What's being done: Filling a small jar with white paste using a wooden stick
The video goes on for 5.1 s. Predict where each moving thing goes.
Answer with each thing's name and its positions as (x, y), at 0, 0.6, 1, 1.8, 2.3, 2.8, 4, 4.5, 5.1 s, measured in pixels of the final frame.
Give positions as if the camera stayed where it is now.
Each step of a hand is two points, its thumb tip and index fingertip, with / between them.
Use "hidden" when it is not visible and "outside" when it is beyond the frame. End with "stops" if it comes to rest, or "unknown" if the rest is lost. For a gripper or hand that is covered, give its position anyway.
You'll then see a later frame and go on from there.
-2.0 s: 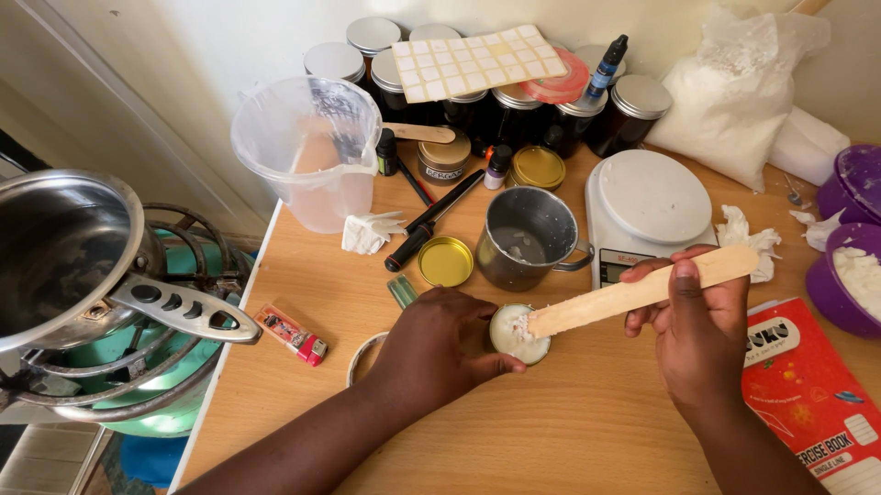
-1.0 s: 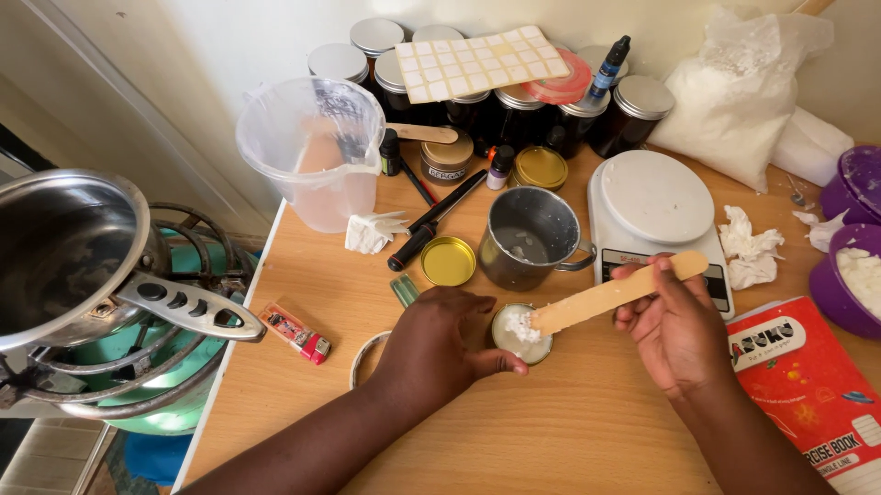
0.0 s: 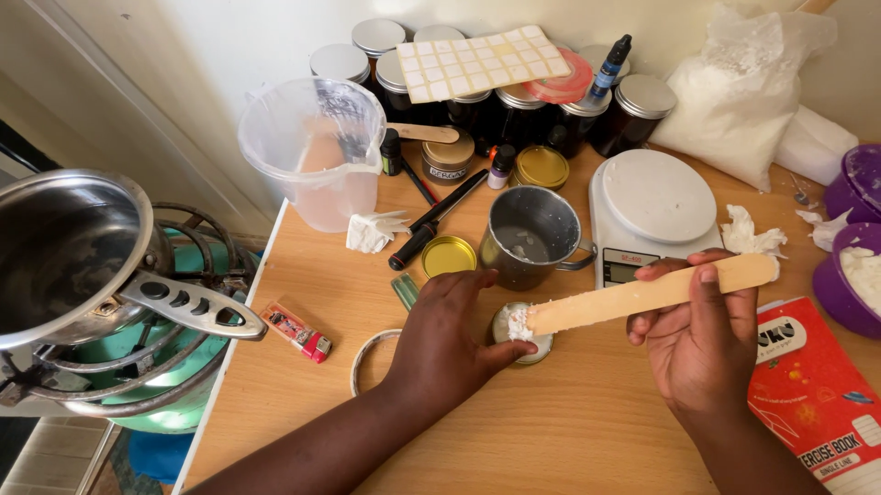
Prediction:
wide wooden stick with paste on its tip: (651, 293) (653, 291) (647, 291) (646, 291) (652, 290) (662, 299) (639, 288) (607, 284) (671, 295)
left hand: (532, 351)/(495, 275) (528, 346)/(492, 273) (529, 345)/(493, 273) (505, 337)/(521, 327) (509, 340)/(505, 337) (521, 375)/(510, 284) stops
right hand: (706, 269)/(696, 265) (710, 266)/(699, 264) (702, 265)/(692, 262) (701, 262)/(692, 261) (703, 264)/(695, 260) (704, 280)/(709, 273) (682, 266)/(680, 264) (647, 260)/(636, 262) (716, 272)/(715, 267)

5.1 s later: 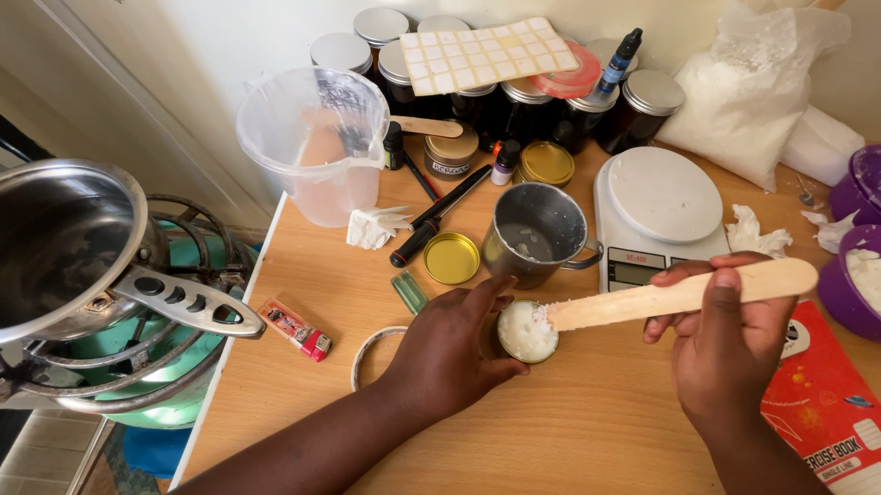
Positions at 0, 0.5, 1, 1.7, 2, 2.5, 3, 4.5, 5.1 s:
wide wooden stick with paste on its tip: (681, 296) (668, 289) (630, 292) (685, 297) (662, 288) (630, 289) (680, 294) (641, 288) (618, 289)
right hand: (729, 273)/(727, 267) (705, 265)/(710, 262) (667, 262)/(663, 267) (726, 276)/(730, 270) (702, 266)/(701, 261) (671, 262)/(664, 267) (724, 269)/(724, 263) (680, 261)/(677, 263) (659, 262)/(650, 264)

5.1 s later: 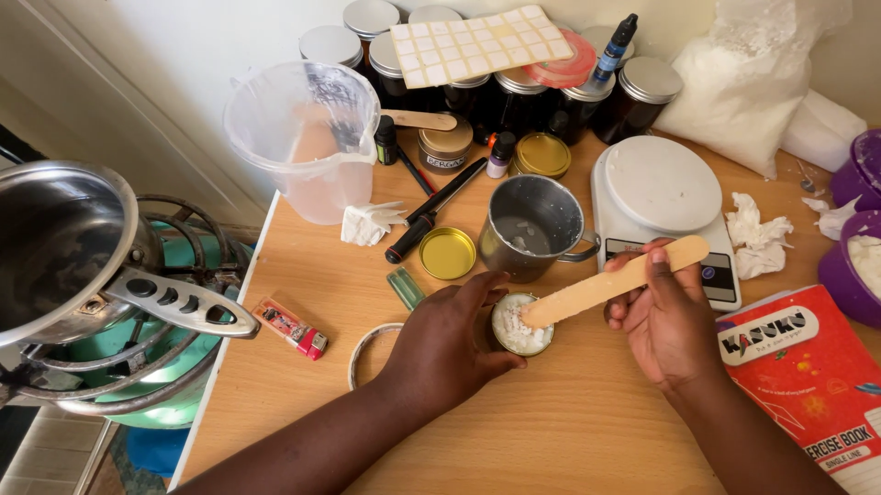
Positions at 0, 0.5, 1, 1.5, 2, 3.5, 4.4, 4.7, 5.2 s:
wide wooden stick with paste on its tip: (615, 281) (637, 284) (666, 287) (686, 293) (658, 329) (650, 277) (683, 325) (660, 326) (700, 313)
left hand: (521, 370)/(507, 278) (518, 366)/(511, 279) (528, 378)/(518, 274) (529, 377)/(514, 268) (510, 362)/(505, 256) (515, 365)/(509, 269) (516, 365)/(498, 256) (503, 354)/(501, 256) (510, 371)/(513, 258)
right hand: (656, 252)/(648, 255) (683, 254)/(676, 256) (717, 266)/(710, 256) (735, 278)/(733, 266) (695, 347)/(669, 328) (697, 253)/(689, 253) (720, 335)/(717, 311) (703, 342)/(688, 323) (750, 307)/(738, 294)

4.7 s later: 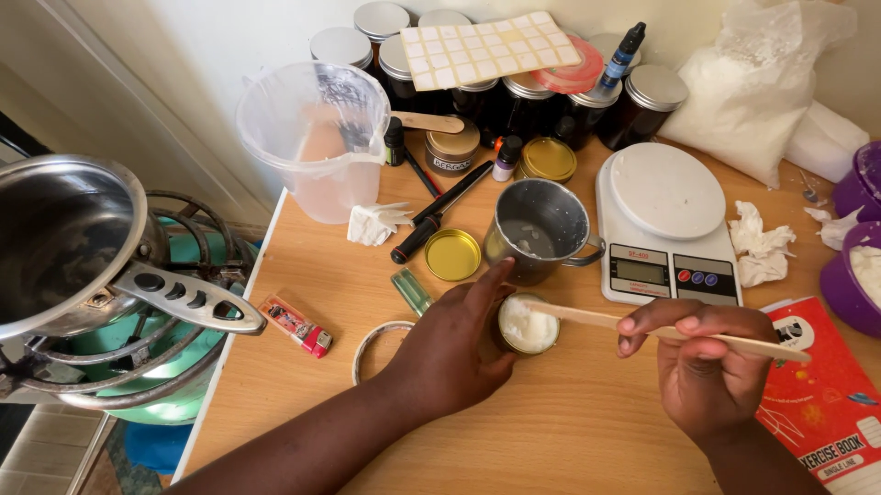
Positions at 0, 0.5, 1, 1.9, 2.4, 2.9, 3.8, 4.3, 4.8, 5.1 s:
wide wooden stick with paste on its tip: (666, 330) (706, 318) (694, 302) (716, 330) (702, 291) (697, 298) (627, 286) (702, 306) (685, 290) (665, 284)
left hand: (508, 356)/(509, 258) (515, 373)/(521, 260) (517, 365)/(522, 268) stops
right hand: (709, 347)/(694, 328) (756, 313)/(744, 300) (753, 274)/(737, 268) (769, 325)/(765, 304) (759, 272)/(749, 262) (732, 282)/(738, 275) (675, 256)/(660, 259) (734, 288)/(741, 283) (719, 262)/(722, 264) (702, 257)/(697, 258)

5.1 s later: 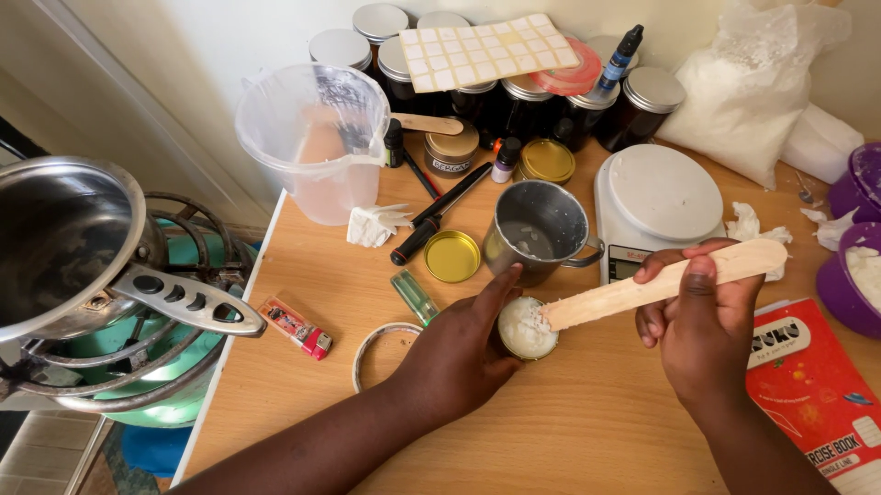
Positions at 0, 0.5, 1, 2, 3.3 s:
wide wooden stick with paste on its tip: (663, 285) (633, 282) (651, 281) (692, 304) (625, 287)
right hand: (700, 258)/(695, 259) (672, 253)/(661, 256) (703, 260)/(684, 255) (709, 287)/(725, 281) (649, 264)/(651, 263)

